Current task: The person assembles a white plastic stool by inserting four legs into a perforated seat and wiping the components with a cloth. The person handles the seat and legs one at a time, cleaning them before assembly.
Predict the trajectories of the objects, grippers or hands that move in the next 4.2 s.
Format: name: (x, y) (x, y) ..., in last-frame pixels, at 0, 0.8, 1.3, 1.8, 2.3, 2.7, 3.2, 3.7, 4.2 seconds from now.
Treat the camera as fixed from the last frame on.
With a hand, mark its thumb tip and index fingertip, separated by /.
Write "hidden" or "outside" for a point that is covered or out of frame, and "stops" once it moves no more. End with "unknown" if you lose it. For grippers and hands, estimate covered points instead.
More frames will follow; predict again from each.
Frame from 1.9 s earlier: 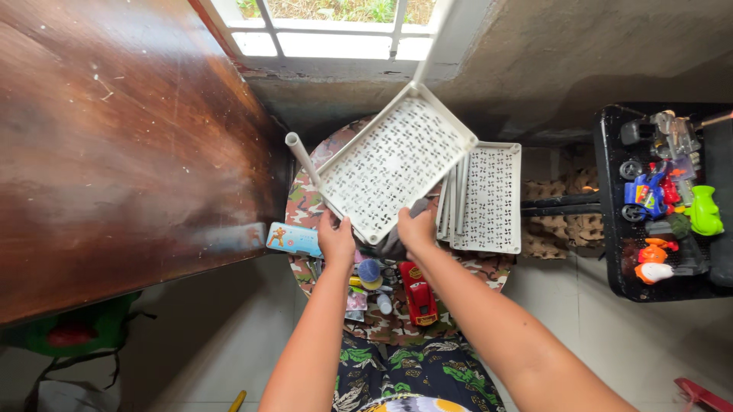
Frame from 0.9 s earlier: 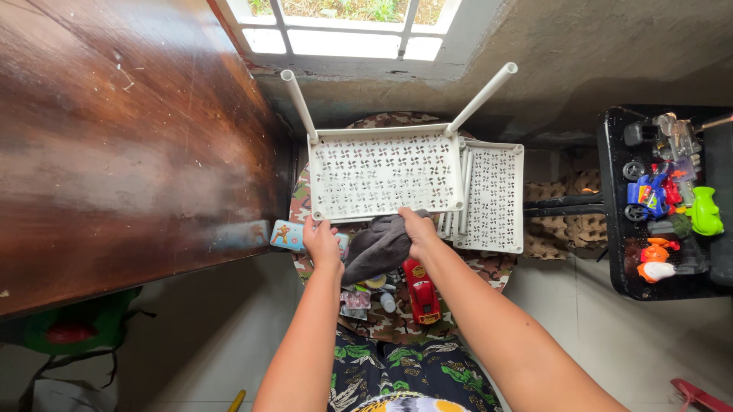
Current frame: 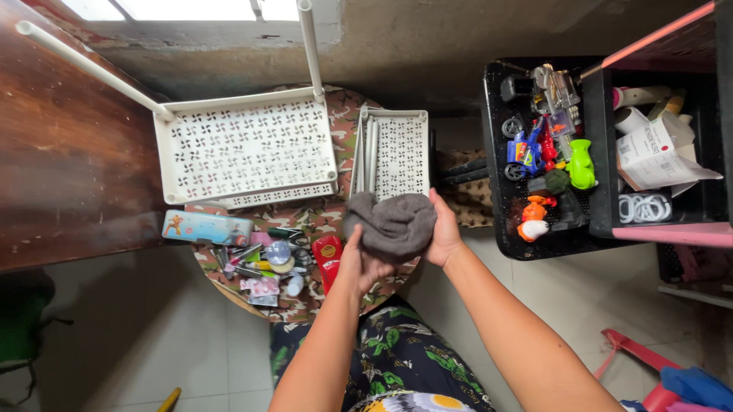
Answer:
dark grey cloth: (392, 224) (397, 202) (411, 199) (397, 212) (386, 157) (376, 144) (319, 190) (308, 206) (374, 217)
white plastic tube leg: (373, 156) (373, 156) (375, 168) (411, 176) (365, 196) (330, 200) (321, 156) (273, 168) (232, 160)
left hand: (362, 230)/(376, 235) (369, 200)/(365, 203) (382, 202)/(376, 211) (401, 241)/(393, 245) (348, 239)/(347, 258) (310, 248)/(302, 261) (311, 228)/(308, 235) (280, 158)/(283, 175) (217, 147)/(230, 157)
right hand: (432, 195)/(401, 203) (397, 189)/(399, 185) (425, 184)/(412, 185) (391, 199)/(391, 194) (384, 132)/(380, 148) (365, 117)/(356, 125) (302, 184)/(311, 186) (295, 230)/(307, 212) (362, 224)/(373, 203)

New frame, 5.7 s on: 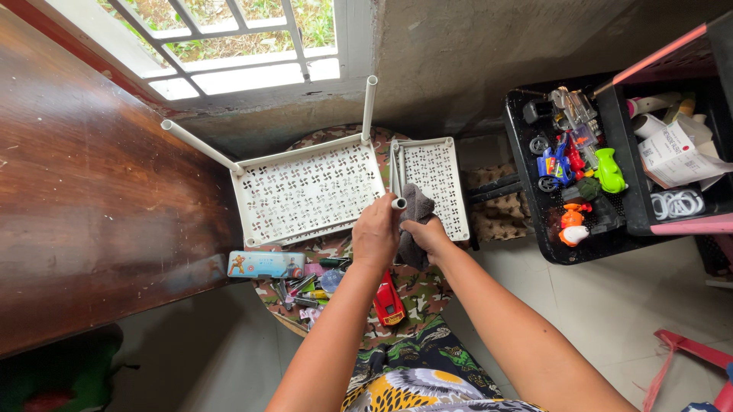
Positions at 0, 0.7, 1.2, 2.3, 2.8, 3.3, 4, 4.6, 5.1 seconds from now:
dark grey cloth: (415, 223) (425, 221) (460, 223) (441, 230) (445, 228) (463, 225) (464, 202) (456, 241) (342, 285)
white plastic tube leg: (402, 167) (402, 167) (402, 167) (402, 167) (416, 192) (448, 201) (486, 243) (407, 332) (302, 295)
left hand: (401, 206)/(395, 198) (397, 207)/(379, 191) (424, 248)/(416, 246) (410, 235)/(408, 225) (419, 220)/(406, 223) (437, 236)/(430, 235) (444, 264)/(450, 281) (389, 304)/(385, 329) (301, 296)/(303, 296)
right hand: (403, 225)/(404, 218) (417, 223)/(418, 218) (453, 224)/(451, 217) (437, 228)/(439, 223) (440, 225)/(440, 226) (452, 219)/(448, 219) (463, 180)/(449, 191) (467, 218)/(420, 220) (314, 297)/(328, 280)

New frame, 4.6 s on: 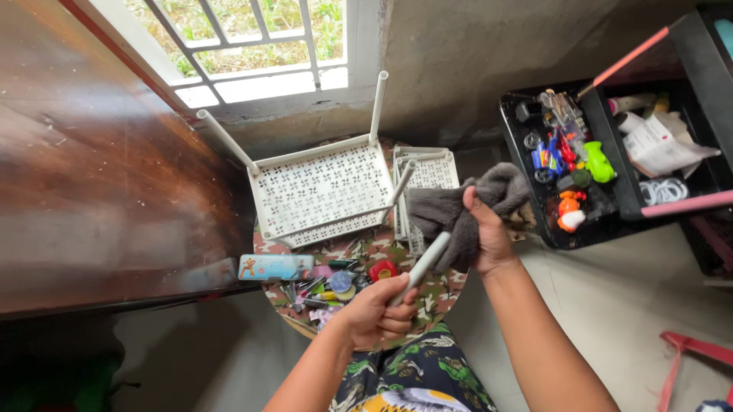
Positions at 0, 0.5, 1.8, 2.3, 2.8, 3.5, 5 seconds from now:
dark grey cloth: (464, 213) (360, 261) (321, 273) (335, 258) (334, 260) (343, 243) (470, 246)
white plastic tube leg: (431, 256) (357, 227) (254, 254) (228, 252) (234, 252) (247, 226) (263, 235)
left hand: (404, 278)/(402, 302) (322, 274)/(323, 275) (199, 235)/(217, 242) (226, 249)/(229, 240) (239, 248)/(240, 241) (263, 217)/(256, 218) (425, 258)/(411, 258)
right hand: (473, 190)/(430, 198) (335, 271)/(347, 259) (332, 288)/(326, 268) (360, 271)/(346, 243) (357, 273)/(345, 240) (360, 260)/(359, 210) (465, 253)/(477, 229)

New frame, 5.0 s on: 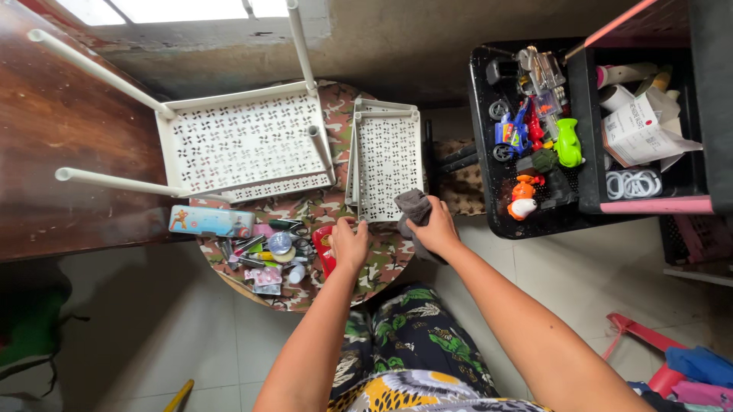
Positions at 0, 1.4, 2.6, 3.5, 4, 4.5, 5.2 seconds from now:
dark grey cloth: (415, 214) (421, 213) (375, 237) (378, 281) (420, 187) (346, 300) (354, 280)
white perforated tray: (389, 167) (392, 218) (384, 278) (396, 268) (391, 271) (385, 244) (391, 262)
left hand: (364, 223)/(351, 221) (356, 259)/(349, 256) (290, 319)/(308, 295) (310, 324)/(326, 303) (303, 329)/(317, 304) (300, 314)/(308, 290) (302, 314)/(320, 286)
right hand: (408, 221)/(426, 196) (409, 210)/(416, 196) (390, 231)/(373, 224) (349, 319)/(328, 305) (432, 208)/(421, 174) (354, 332)/(334, 305) (346, 322)/(317, 300)

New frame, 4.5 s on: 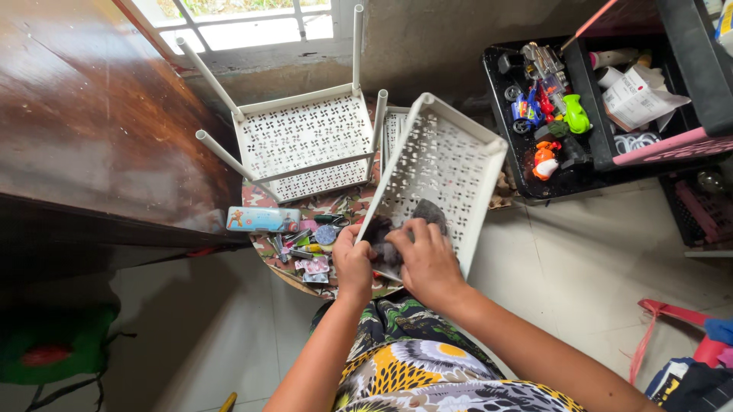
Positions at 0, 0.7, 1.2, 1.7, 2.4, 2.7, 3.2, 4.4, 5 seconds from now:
dark grey cloth: (407, 231) (415, 208) (411, 224) (430, 178) (401, 198) (433, 191) (459, 142) (387, 229) (463, 232)
white perforated tray: (431, 192) (439, 204) (421, 185) (435, 196) (432, 196) (425, 209) (445, 218) (434, 201) (395, 224)
left hand: (368, 248)/(371, 231) (372, 243)/(384, 222) (357, 208)/(366, 199) (367, 224)/(380, 210) (374, 222)/(385, 211) (365, 233)/(380, 215) (381, 242)/(395, 227) (361, 205)/(374, 199) (325, 225)/(338, 236)
right hand: (414, 259)/(397, 235) (410, 244)/(386, 228) (434, 264)/(416, 270) (430, 175)/(428, 171) (412, 217)/(396, 203) (437, 196)/(429, 193) (454, 165)/(444, 138) (414, 261)/(376, 261) (460, 227)/(436, 194)

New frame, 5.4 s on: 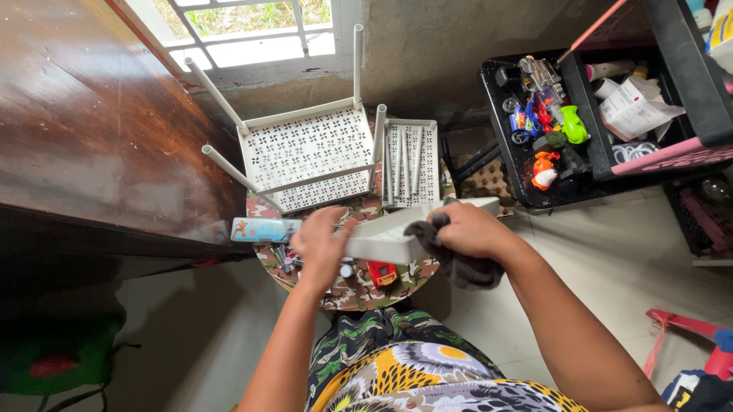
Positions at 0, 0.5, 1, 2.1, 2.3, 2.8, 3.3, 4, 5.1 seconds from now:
dark grey cloth: (456, 252) (417, 231) (436, 212) (500, 203) (489, 210) (442, 213) (401, 229) (453, 215) (471, 190)
left hand: (352, 225)/(343, 211) (397, 244)/(383, 239) (411, 248)/(387, 242) (328, 265)/(322, 241) (338, 267)/(329, 233) (409, 246)/(396, 239) (409, 242)/(407, 236) (391, 261)/(383, 227) (389, 260)/(385, 243)
right hand: (443, 239)/(430, 234) (408, 221)/(398, 198) (407, 188)/(420, 186) (470, 185)/(462, 179) (451, 196)/(449, 189) (416, 190)/(425, 174) (383, 230)/(391, 207) (416, 190)/(421, 198) (447, 168)/(458, 157)

